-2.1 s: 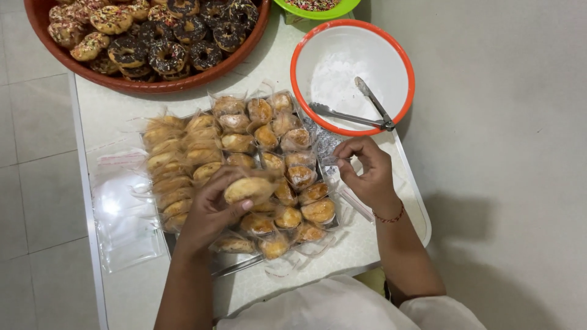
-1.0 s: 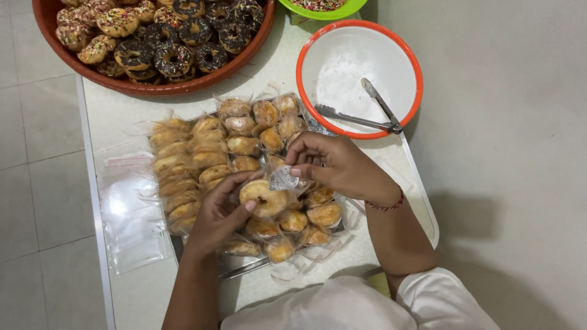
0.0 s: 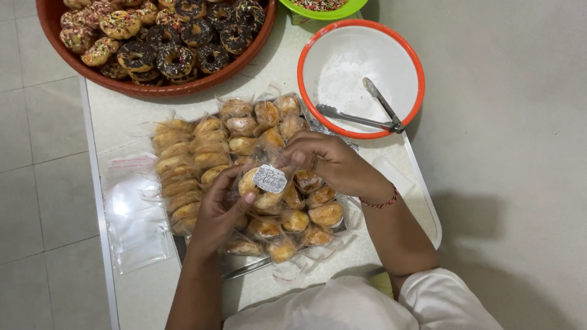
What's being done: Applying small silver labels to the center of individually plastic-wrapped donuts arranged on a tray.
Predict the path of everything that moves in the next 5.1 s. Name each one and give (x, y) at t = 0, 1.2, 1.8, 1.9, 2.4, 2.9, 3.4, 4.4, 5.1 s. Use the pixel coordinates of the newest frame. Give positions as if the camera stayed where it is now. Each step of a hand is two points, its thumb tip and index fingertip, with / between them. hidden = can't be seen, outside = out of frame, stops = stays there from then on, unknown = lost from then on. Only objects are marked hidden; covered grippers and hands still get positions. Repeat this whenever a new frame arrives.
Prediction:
plastic-wrapped pale ring donut: (262, 187) (265, 192) (220, 248) (213, 266) (222, 262) (223, 246) (219, 232) (208, 238) (208, 238)
small silver label: (270, 179) (263, 198) hidden hidden hidden hidden hidden hidden (213, 250)
metal tray of wrapped donuts: (249, 184) (249, 184) (249, 184) (249, 184) (248, 187) (246, 181) (238, 165) stops
plastic-wrapped sugared brown donut: (318, 236) (318, 236) (318, 236) (318, 236) (318, 236) (316, 231) (307, 214) (307, 210) (308, 203)
plastic-wrapped sugared golden donut: (327, 215) (327, 215) (327, 215) (327, 215) (327, 215) (323, 209) (315, 191) (314, 183) (314, 183)
left hand: (247, 192)/(246, 163) (259, 202)/(258, 170) (218, 264)/(195, 236) (211, 282)/(191, 262) (217, 273)/(209, 259) (216, 259)/(206, 243) (218, 246)/(205, 220) (232, 264)/(229, 256) (270, 237)/(269, 214)
right hand: (291, 154)/(277, 162) (284, 167)/(276, 181) (339, 160)/(326, 132) (344, 173)/(332, 147) (341, 252)/(355, 245) (341, 231)/(350, 237) (329, 220)/(339, 221) (339, 236)/(348, 239) (309, 219)/(297, 215)

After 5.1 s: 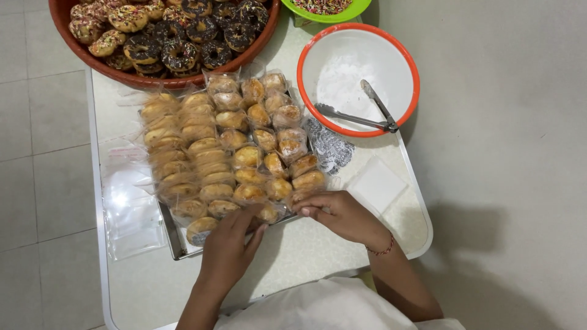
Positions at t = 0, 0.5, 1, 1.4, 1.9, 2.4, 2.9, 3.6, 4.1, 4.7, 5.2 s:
plastic-wrapped sugared brown donut: (303, 197) (298, 191) (301, 192) (300, 193) (298, 197) (300, 204) (277, 161) (265, 158) (263, 161) (261, 165) (262, 167)
left hand: (264, 229)/(264, 206) (262, 216)/(251, 200) (263, 236)/(261, 222) (286, 242)/(288, 237) (295, 245)/(297, 234) (280, 233)/(284, 222) (276, 182)/(245, 145) (270, 168)/(257, 151) (267, 171)/(257, 153) (268, 175)/(258, 161) (269, 175)/(254, 164)
right hand: (303, 211)/(291, 208) (302, 195)/(294, 202) (327, 204)/(322, 203) (315, 197)/(312, 188) (309, 205)/(306, 186) (315, 207)/(310, 195) (290, 165)/(294, 147) (281, 156)/(280, 138) (276, 155)/(277, 140) (270, 159)/(270, 148) (272, 160)/(271, 149)

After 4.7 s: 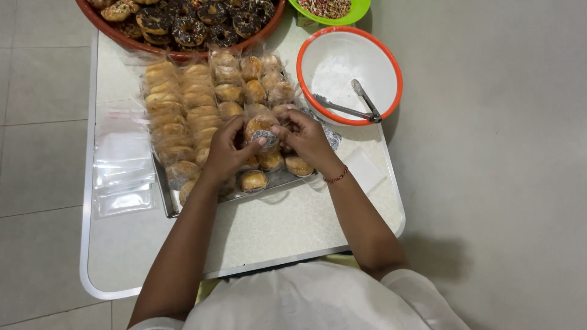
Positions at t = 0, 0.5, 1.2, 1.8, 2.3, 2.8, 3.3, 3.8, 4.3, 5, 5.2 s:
left hand: (268, 141)/(260, 128) (270, 140)/(257, 129) (259, 130)/(254, 130) (257, 130)/(252, 132) (250, 127)/(258, 127) (255, 123)/(260, 122) (249, 123)/(260, 121) (246, 122)/(257, 119) (251, 112)/(254, 108) (261, 91)/(267, 108) (260, 91)/(266, 109)
right hand: (271, 127)/(272, 119) (272, 129)/(272, 120) (275, 123)/(271, 117) (274, 126)/(270, 120) (277, 126)/(273, 120) (278, 124)/(276, 117) (276, 127)/(273, 123) (280, 124)/(275, 122) (277, 123)/(273, 119) (275, 91)/(265, 90) (271, 94)/(264, 92)

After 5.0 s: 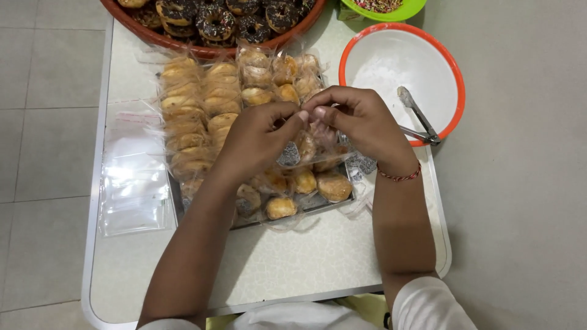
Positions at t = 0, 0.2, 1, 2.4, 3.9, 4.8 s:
plastic-wrapped sugared brown donut: (297, 150) (297, 149) (300, 150) (292, 135) (300, 124) (305, 119)
left hand: (300, 110)/(306, 131) (299, 109)/(304, 131) (306, 121)/(314, 127) (288, 104)/(294, 113) (283, 93)/(294, 97) (293, 92)/(286, 98)
right hand: (316, 108)/(304, 107) (312, 113)/(302, 109) (312, 124)/(310, 123) (419, 132)/(412, 137) (330, 129)/(335, 112) (320, 99)/(315, 93)

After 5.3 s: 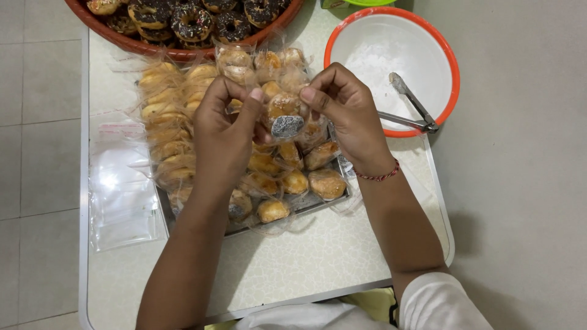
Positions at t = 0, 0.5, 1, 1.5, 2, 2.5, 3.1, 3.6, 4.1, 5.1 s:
plastic-wrapped sugared brown donut: (286, 116) (291, 123) (286, 114) (287, 119) (284, 119) (283, 124) (284, 124) (284, 125) (296, 123) (397, 139)
left hand: (253, 93)/(252, 105) (261, 102)/(244, 97) (254, 96)/(269, 89) (274, 118)/(264, 95) (276, 129)/(262, 100) (275, 130)/(261, 112) (273, 133)/(261, 125) (268, 127)/(259, 129) (273, 135)/(267, 114) (299, 217)/(304, 219)
right hand: (302, 91)/(308, 95) (307, 95)/(333, 90) (308, 94)/(295, 87) (299, 116)/(294, 87) (293, 129)/(292, 91) (291, 134)/(293, 109) (292, 134)/(302, 120) (294, 135)/(310, 129) (302, 131)/(296, 104) (415, 155)/(415, 127)

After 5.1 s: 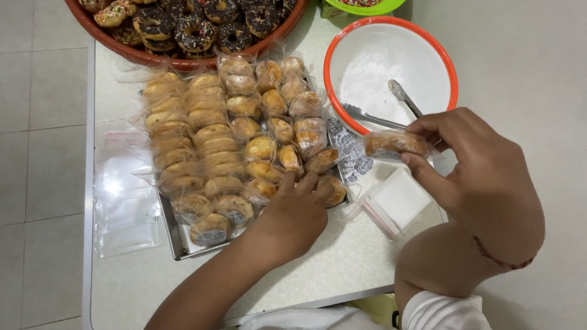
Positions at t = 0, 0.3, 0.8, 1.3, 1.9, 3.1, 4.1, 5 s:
plastic-wrapped sugared brown donut: (395, 146) (393, 164) (363, 176) (325, 186) stops
plastic-wrapped sugared golden donut: (332, 191) (335, 193) (286, 149) (272, 143) (280, 142) (342, 116) (300, 139) (301, 160)
left hand: (301, 222)/(305, 224) (316, 239)/(316, 213) (284, 195)/(285, 163) (272, 169)/(260, 156) (264, 147)/(270, 143) (301, 258)/(309, 251) (282, 139)/(278, 99) (295, 148)/(293, 147)
right hand: (414, 161)/(413, 133) (409, 173)/(406, 155) (377, 174)/(375, 172) (351, 168)/(341, 167) (320, 164)/(324, 147) (340, 141)/(346, 95) (299, 167)/(297, 115) (312, 121)/(302, 116)

